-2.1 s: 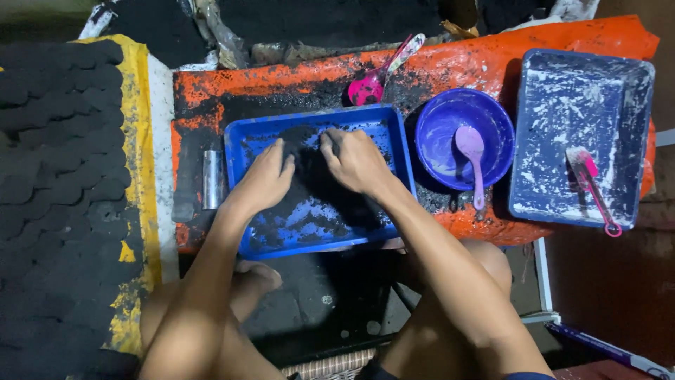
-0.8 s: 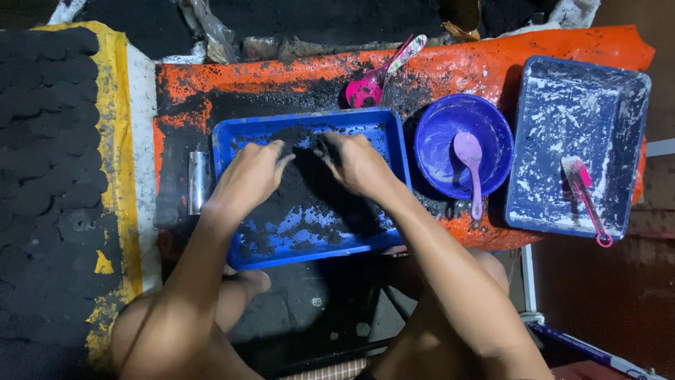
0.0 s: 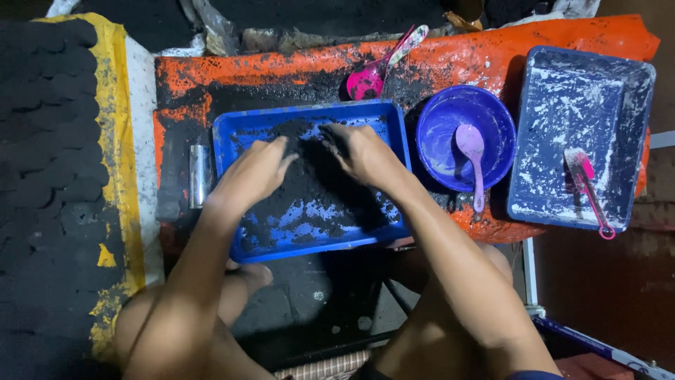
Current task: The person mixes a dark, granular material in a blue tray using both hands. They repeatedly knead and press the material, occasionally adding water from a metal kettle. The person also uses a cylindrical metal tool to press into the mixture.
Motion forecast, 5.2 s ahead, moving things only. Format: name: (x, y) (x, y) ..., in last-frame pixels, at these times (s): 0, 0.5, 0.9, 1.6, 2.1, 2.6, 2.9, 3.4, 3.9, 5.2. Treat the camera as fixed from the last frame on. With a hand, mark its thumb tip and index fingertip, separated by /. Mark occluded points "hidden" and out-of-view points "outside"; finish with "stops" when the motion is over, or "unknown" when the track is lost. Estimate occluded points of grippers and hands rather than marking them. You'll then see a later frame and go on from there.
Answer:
black granular mixture: (309, 172) (312, 181) (313, 188) (317, 184) (316, 189) (302, 177) (306, 176) (307, 183) (306, 178) (305, 188)
left hand: (290, 170)/(287, 152) (299, 179)/(294, 163) (289, 181)/(285, 164) (309, 190)/(297, 180) (299, 222)/(278, 175) (305, 191)/(295, 157) (296, 184)/(292, 167) (296, 190)/(290, 165) (289, 166)/(284, 163) (313, 226)/(283, 172)
right hand: (329, 149)/(326, 146) (324, 157)/(329, 162) (331, 170)/(324, 161) (332, 181)/(330, 170) (343, 228)/(352, 167) (304, 195)/(303, 165) (323, 184)/(317, 176) (321, 175)/(317, 163) (316, 159)/(318, 157) (315, 238)/(326, 167)

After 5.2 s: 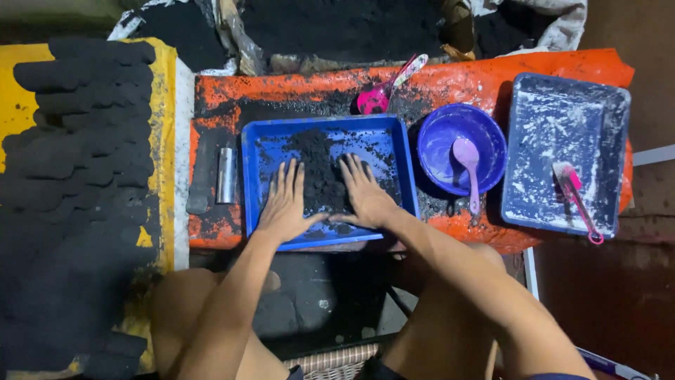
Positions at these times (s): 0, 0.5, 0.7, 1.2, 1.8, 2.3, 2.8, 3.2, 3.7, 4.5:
black granular mixture: (321, 177) (317, 160) (323, 161) (316, 173) (325, 169) (339, 166) (328, 166) (322, 163) stops
left hand: (327, 211)/(302, 163) (313, 159)/(295, 139) (315, 154)/(292, 133) (317, 156)/(309, 151) (334, 184)/(320, 159) (328, 182)/(330, 166) (309, 137)/(305, 159) (308, 150)/(303, 138) (313, 139)/(310, 151) (307, 131)/(305, 142)
right hand: (328, 223)/(339, 161) (308, 206)/(315, 147) (318, 183)/(340, 129) (308, 207)/(313, 149) (341, 176)/(335, 156) (340, 136)/(337, 138) (344, 128)/(341, 144) (325, 146)/(325, 135) (336, 132)/(327, 136) (343, 128)/(334, 144)

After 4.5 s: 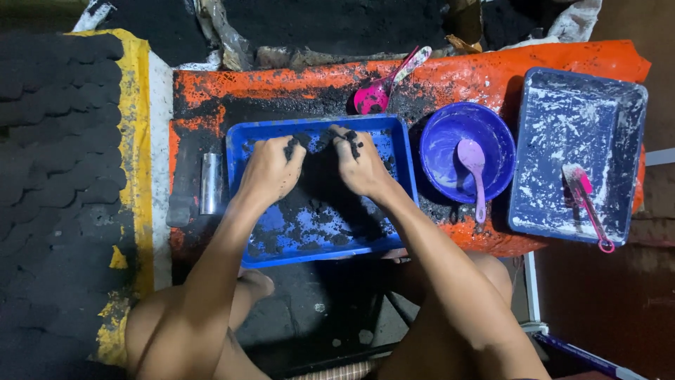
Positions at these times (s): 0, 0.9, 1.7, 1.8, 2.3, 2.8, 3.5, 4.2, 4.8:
black granular mixture: (320, 176) (316, 178) (318, 181) (318, 180) (317, 181) (316, 183) (319, 188) (311, 182) (321, 190)
left hand: (298, 144)/(297, 155) (302, 152)/(298, 143) (302, 157)/(299, 151) (305, 158)/(301, 154) (286, 171)/(284, 152) (299, 163)/(295, 148) (317, 214)/(298, 168) (294, 192)/(293, 174) (294, 163)/(286, 201)
right hand: (339, 140)/(329, 158) (328, 156)/(329, 161) (330, 144)/(337, 153) (330, 142)/(332, 154) (334, 163)/(329, 157) (330, 160)/(329, 162) (337, 214)/(340, 166) (332, 198)/(326, 180) (341, 166)/(347, 161)

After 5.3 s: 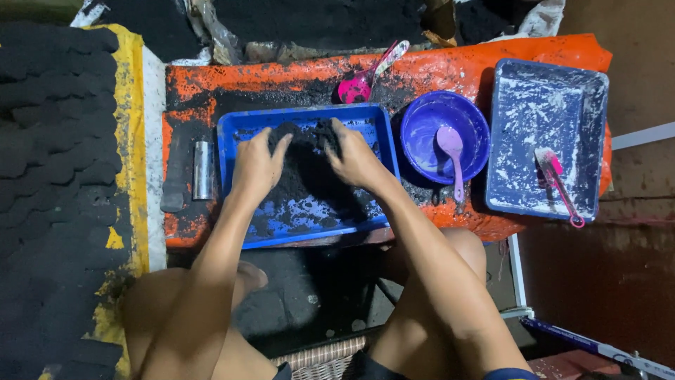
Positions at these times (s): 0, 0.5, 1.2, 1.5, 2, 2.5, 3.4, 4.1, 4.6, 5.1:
left hand: (290, 138)/(273, 138) (286, 143)/(286, 150) (279, 124)/(270, 157) (282, 150)/(272, 131) (281, 135)/(273, 135) (273, 153)/(276, 138) (300, 191)/(296, 151) (293, 180)/(287, 168) (273, 165)/(272, 146) (276, 153)/(271, 133)
right hand: (323, 145)/(325, 128) (327, 132)/(325, 139) (324, 121)/(326, 136) (324, 138)/(318, 129) (312, 177)/(305, 156) (304, 205)/(296, 209) (307, 196)/(305, 152) (323, 182)/(318, 169) (325, 159)/(326, 154) (318, 146)/(311, 145)

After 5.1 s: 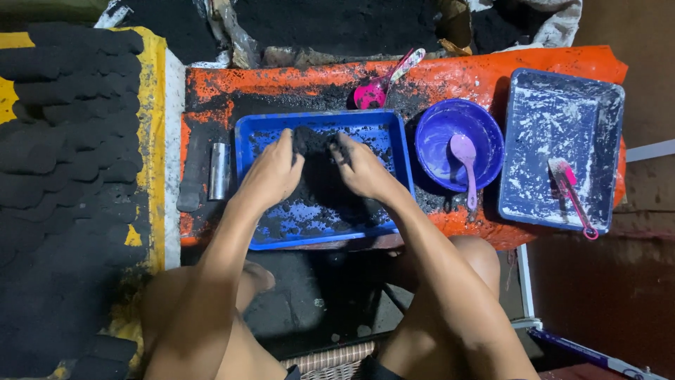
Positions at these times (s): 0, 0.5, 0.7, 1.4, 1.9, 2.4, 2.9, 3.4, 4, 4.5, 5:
black granular mixture: (319, 169) (323, 168) (323, 168) (324, 170) (324, 166) (328, 169) (311, 168) (305, 171) (328, 186) (333, 168) (334, 165)
left hand: (297, 158)/(292, 139) (302, 145)/(296, 157) (304, 156)/(296, 145) (300, 144)/(302, 154) (305, 160)/(311, 149) (309, 145)/(298, 169) (298, 154)/(298, 141) (292, 169)/(282, 148) (335, 207)/(324, 155) (344, 222)/(335, 168) (329, 186)/(334, 175)
right hand: (338, 153)/(330, 151) (345, 141)/(347, 149) (348, 143)/(342, 144) (347, 133)/(350, 147) (353, 153)/(350, 145) (357, 159)/(357, 146) (319, 182)/(319, 143) (307, 183)/(304, 165) (332, 200)/(331, 161) (336, 143)/(338, 150) (334, 129)/(337, 132)

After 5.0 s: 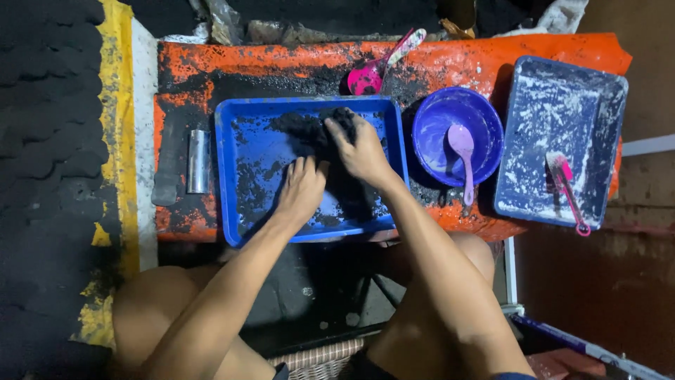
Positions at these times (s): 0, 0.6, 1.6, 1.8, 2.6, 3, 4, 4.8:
black granular mixture: (327, 156) (318, 156) (313, 154) (310, 153) (312, 153) (310, 153) (311, 166) (298, 151)
left hand: (320, 177)/(325, 165) (290, 137)/(281, 122) (281, 138)/(287, 112) (280, 133)/(284, 129) (282, 132)/(287, 122) (288, 112)/(282, 131) (266, 167)/(267, 137) (290, 207)/(283, 128)
right hand: (328, 119)/(330, 121) (346, 118)/(345, 120) (335, 119)/(335, 112) (336, 116)/(342, 123) (333, 129)/(333, 127) (344, 111)/(342, 127) (330, 222)/(372, 153) (312, 172)/(306, 150)

